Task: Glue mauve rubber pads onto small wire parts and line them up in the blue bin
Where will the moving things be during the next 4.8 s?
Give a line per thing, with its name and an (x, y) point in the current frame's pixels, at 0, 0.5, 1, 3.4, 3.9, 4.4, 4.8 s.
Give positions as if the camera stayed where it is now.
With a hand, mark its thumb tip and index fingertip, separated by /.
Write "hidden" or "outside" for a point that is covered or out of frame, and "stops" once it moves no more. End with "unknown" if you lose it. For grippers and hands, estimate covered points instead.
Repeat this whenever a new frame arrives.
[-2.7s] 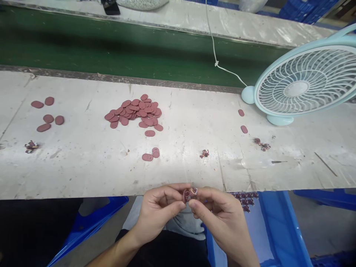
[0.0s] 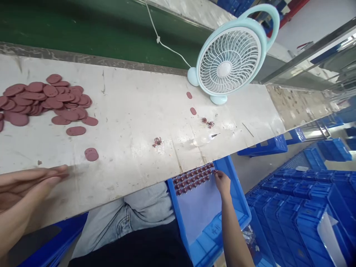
mauve oval rubber pad: hidden hidden hidden (125, 196) (116, 192) (100, 192) (82, 197)
small maroon and metal wire part: (157, 142) (157, 142) (157, 142) (157, 142) (157, 142) (156, 144) (135, 175)
clear plastic glue bottle: (197, 142) (197, 142) (197, 142) (184, 195) (192, 141) stops
right hand: (215, 172)/(216, 171) (213, 170)/(215, 169) (222, 159)/(216, 159) (184, 205)/(169, 174) (210, 140)/(199, 133) (154, 144)/(150, 140) (126, 181)/(120, 181)

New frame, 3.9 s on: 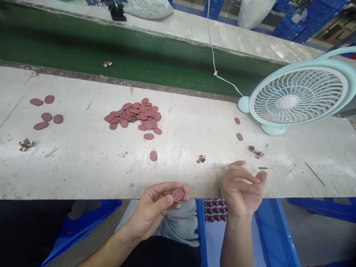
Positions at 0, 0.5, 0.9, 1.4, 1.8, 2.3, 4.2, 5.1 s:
mauve oval rubber pad: (178, 194) (167, 189) (163, 189) (168, 196) (172, 194) (176, 195) (250, 221) hidden
small maroon and metal wire part: (201, 159) (199, 161) (187, 185) (177, 192) (179, 191) (182, 192) (249, 220) hidden
mauve oval rubber pad: (154, 156) (154, 156) (154, 156) (154, 156) (154, 156) (154, 156) hidden (144, 173)
left hand: (175, 195)/(181, 185) (162, 189)/(169, 180) (160, 193)/(165, 179) (167, 202)/(170, 185) (170, 201)/(169, 203) (173, 200)/(174, 203) unknown
right hand: (261, 173)/(246, 162) (201, 161)/(197, 156) (186, 188)/(181, 186) (174, 200)/(169, 192) (177, 199)/(173, 190) (182, 201)/(179, 190) (248, 218)/(250, 217) (266, 214)/(262, 206)

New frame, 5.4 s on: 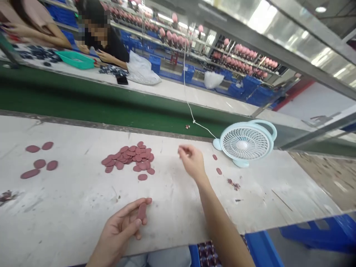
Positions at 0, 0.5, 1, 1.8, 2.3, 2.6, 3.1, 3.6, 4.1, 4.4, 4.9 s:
mauve oval rubber pad: (142, 211) (143, 215) (143, 216) (169, 235) (169, 242) (173, 239) (172, 243) (172, 242) (172, 243) (172, 243) (163, 236)
clear plastic glue bottle: (224, 202) (224, 202) (224, 202) (230, 210) (222, 240) (219, 240) (213, 249) (215, 254) (213, 252) (221, 237) (219, 225)
left hand: (144, 214)/(146, 199) (143, 220)/(150, 202) (144, 219)/(147, 207) (166, 236)/(171, 225) (172, 254)/(171, 230) (172, 246)/(171, 238) (171, 245)/(174, 234) (171, 246)/(174, 235) (170, 246)/(175, 234) (170, 246)/(173, 235) (160, 237)/(164, 230)
right hand: (180, 150)/(179, 149) (183, 124)/(186, 123) (180, 191)/(171, 188) (236, 204)/(223, 200) (215, 239)/(205, 227) (210, 238)/(204, 227) (199, 242)/(198, 230) (198, 251)/(199, 233) (201, 250)/(199, 233) (221, 234)/(211, 223) (228, 208)/(223, 198)

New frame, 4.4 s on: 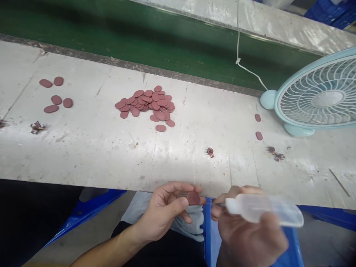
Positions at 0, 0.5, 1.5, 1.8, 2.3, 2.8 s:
mauve oval rubber pad: (193, 198) (182, 188) (184, 193) (187, 198) (188, 197) (192, 196)
small maroon and metal wire part: (210, 152) (210, 152) (201, 201) (193, 197) (193, 193) (197, 193)
clear plastic glue bottle: (265, 209) (265, 196) (266, 171) stops
left hand: (190, 199)/(194, 189) (179, 188)/(183, 183) (181, 201)/(182, 191) (184, 207)/(184, 196) (186, 204)/(185, 205) (190, 203)/(189, 205)
right hand: (268, 208)/(250, 191) (276, 179)/(268, 165) (201, 205)/(201, 200) (193, 203)/(193, 199) (193, 203)/(191, 196) (198, 205)/(197, 197)

